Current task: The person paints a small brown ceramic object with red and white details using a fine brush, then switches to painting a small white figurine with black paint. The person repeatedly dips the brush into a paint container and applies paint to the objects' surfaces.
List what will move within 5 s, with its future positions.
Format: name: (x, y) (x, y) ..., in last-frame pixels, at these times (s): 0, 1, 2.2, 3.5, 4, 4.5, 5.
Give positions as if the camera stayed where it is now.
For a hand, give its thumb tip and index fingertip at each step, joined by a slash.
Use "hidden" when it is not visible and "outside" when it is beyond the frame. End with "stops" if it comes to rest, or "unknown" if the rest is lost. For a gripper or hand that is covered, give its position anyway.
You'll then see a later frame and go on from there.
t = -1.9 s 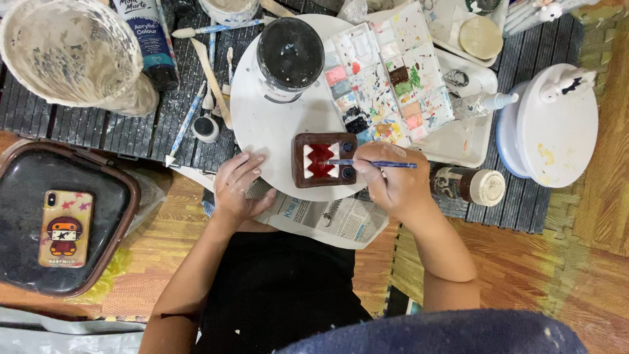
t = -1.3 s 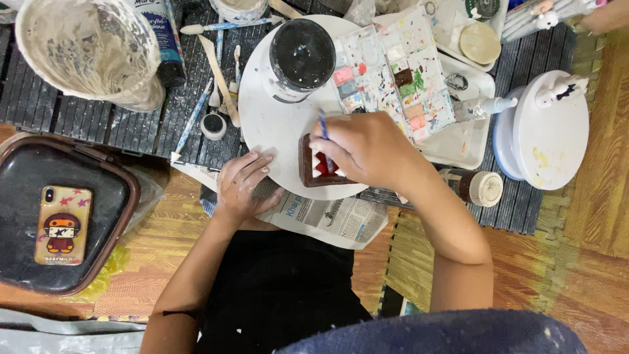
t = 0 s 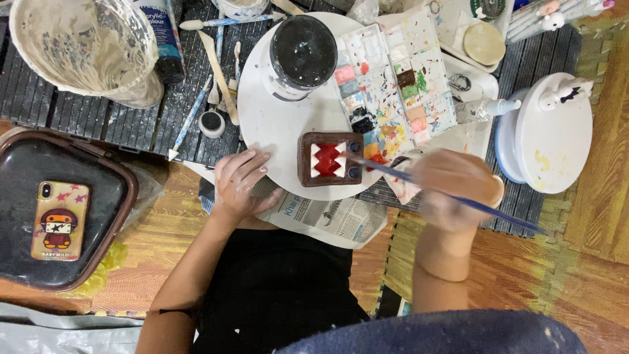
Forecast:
blue-handled paintbrush: (442, 192) (456, 189) (422, 154) (454, 169) (420, 170) (403, 169) (377, 173)
large white turntable: (297, 111) (297, 111) (302, 105) (311, 102) stops
left hand: (281, 185)/(265, 169) (344, 215)/(337, 182) (275, 169)/(258, 143) (266, 167)/(251, 152) (269, 168)/(248, 150) stops
right hand: (427, 192)/(431, 182) (491, 205)/(477, 197) (442, 174)/(435, 171) (485, 190)/(477, 178) (447, 183)/(445, 179) (425, 179)/(428, 179) (392, 182)/(395, 179)

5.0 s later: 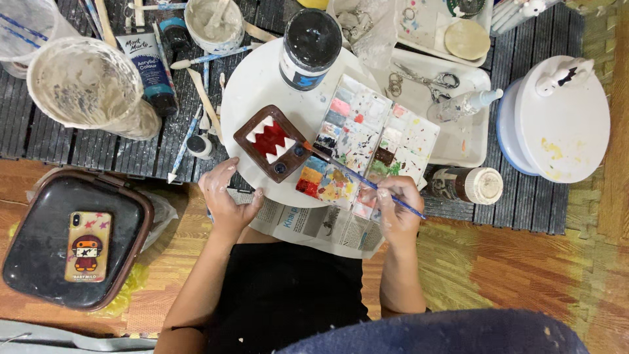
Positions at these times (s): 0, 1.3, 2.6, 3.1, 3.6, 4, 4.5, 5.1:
blue-handled paintbrush: (366, 181) (373, 186) (397, 177) (390, 120) outside outside outside outside
left hand: (262, 185)/(234, 167) (261, 185)/(235, 167) (263, 184)/(237, 166) (265, 185)/(239, 169) (273, 191)/(249, 172) (274, 196)/(247, 178) stops
right hand: (381, 189)/(384, 185) (391, 191)/(390, 187) (413, 187)/(416, 182) (414, 122)/(416, 121) outside outside outside outside

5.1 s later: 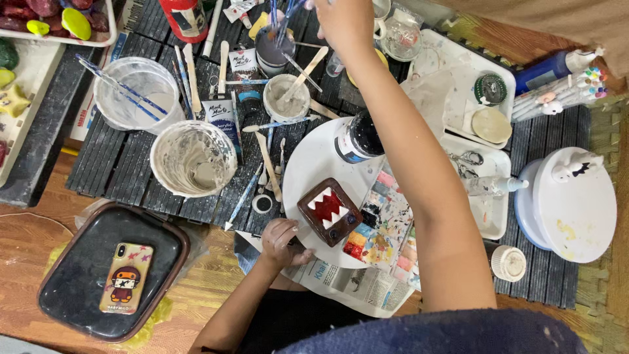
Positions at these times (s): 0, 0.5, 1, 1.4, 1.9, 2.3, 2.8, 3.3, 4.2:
blue-handled paintbrush: (292, 12) (313, 21) (454, 209) outside (455, 312) (481, 306) (500, 322) (406, 248) (417, 261)
left hand: (315, 248)/(297, 228) (316, 245)/(299, 226) (317, 244)/(300, 226) (317, 247)/(300, 227) (324, 259)/(305, 244) (323, 259)/(304, 240) (318, 265)/(301, 232) (328, 247)/(298, 223) (336, 247)/(303, 219)
right hand: outside/(313, 7) (320, 11)/(321, 11) (370, 49)/(370, 58) outside (455, 304)/(453, 298) (479, 297)/(470, 295) (516, 333)/(510, 324) (406, 249)/(409, 244) (421, 264)/(417, 258)

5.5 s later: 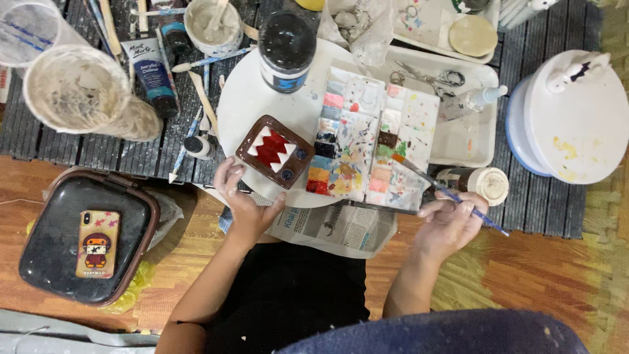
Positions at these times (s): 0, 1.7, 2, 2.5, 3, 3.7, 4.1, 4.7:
blue-handled paintbrush: (450, 195) outside outside outside stops
brown ceramic monster with red mouth: (274, 151) (274, 151) (274, 151) (274, 151) (274, 151) (276, 158) (330, 147) (607, 156)
left hand: (282, 190)/(241, 168) (263, 192)/(235, 180) (271, 198)/(231, 177) (298, 187)/(235, 161) (286, 198)/(225, 164) (288, 194)/(229, 173) (334, 196)/(275, 146) (571, 186)/outside
right hand: (470, 203)/(462, 197) outside outside (403, 180)/(437, 151) (304, 197)/(329, 153) (301, 203)/(326, 159) (355, 206)/(387, 160) (586, 201)/outside

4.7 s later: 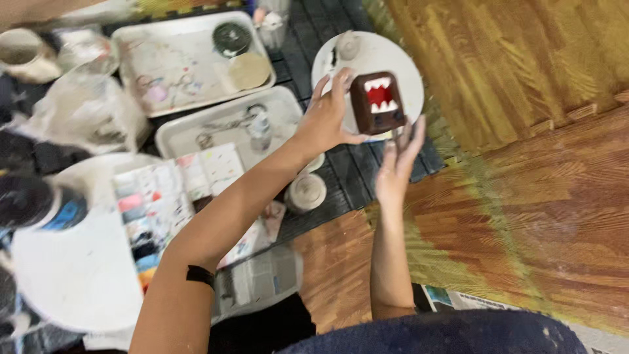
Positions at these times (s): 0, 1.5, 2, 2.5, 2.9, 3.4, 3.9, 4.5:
brown ceramic monster with red mouth: (377, 102) (328, 98) stops
large white turntable: (98, 244) (98, 244) (98, 244) (98, 244) (98, 244) (98, 244) (124, 243) (126, 243)
paint-stained folded tissue: (273, 218) (273, 218) (273, 218) (277, 252) (275, 246) (269, 253) (253, 239) (262, 235)
left hand: (370, 141)/(349, 64) (267, 282)/(260, 258) (269, 270)/(270, 251) (273, 260)/(274, 247) (265, 271)/(265, 249) (255, 287)/(250, 262) (151, 307)/(131, 298) (195, 304)/(175, 293)
right hand: (392, 144)/(422, 118) (286, 245)/(290, 230) (299, 244)/(298, 242) (299, 246)/(300, 245) (303, 246)/(295, 237) (287, 231)/(282, 224) (278, 241)/(282, 236) (281, 231)/(283, 225)

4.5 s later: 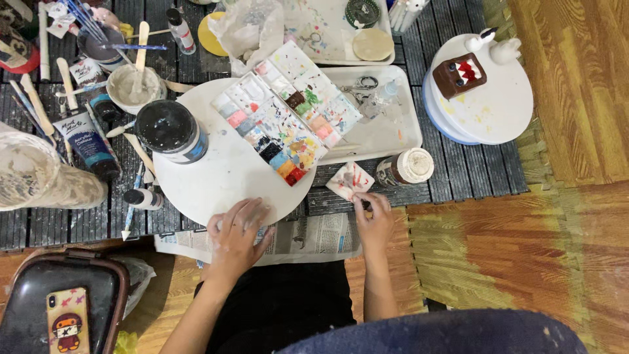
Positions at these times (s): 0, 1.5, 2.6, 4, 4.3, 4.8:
large white turntable: (234, 153) (221, 164) stops
small white figurine keychain: hidden (437, 15) outside (209, 213) (211, 211) (205, 213)
left hand: (271, 228)/(264, 209) (408, 55)/(403, 32) (381, 70)/(380, 60) (232, 228)/(203, 201) (233, 225)/(206, 199) (232, 221)/(209, 202)
right hand: (356, 199)/(360, 194) (460, 65)/(453, 63) outside (238, 174)/(232, 176) (243, 173)/(234, 172) (235, 183)/(229, 175)

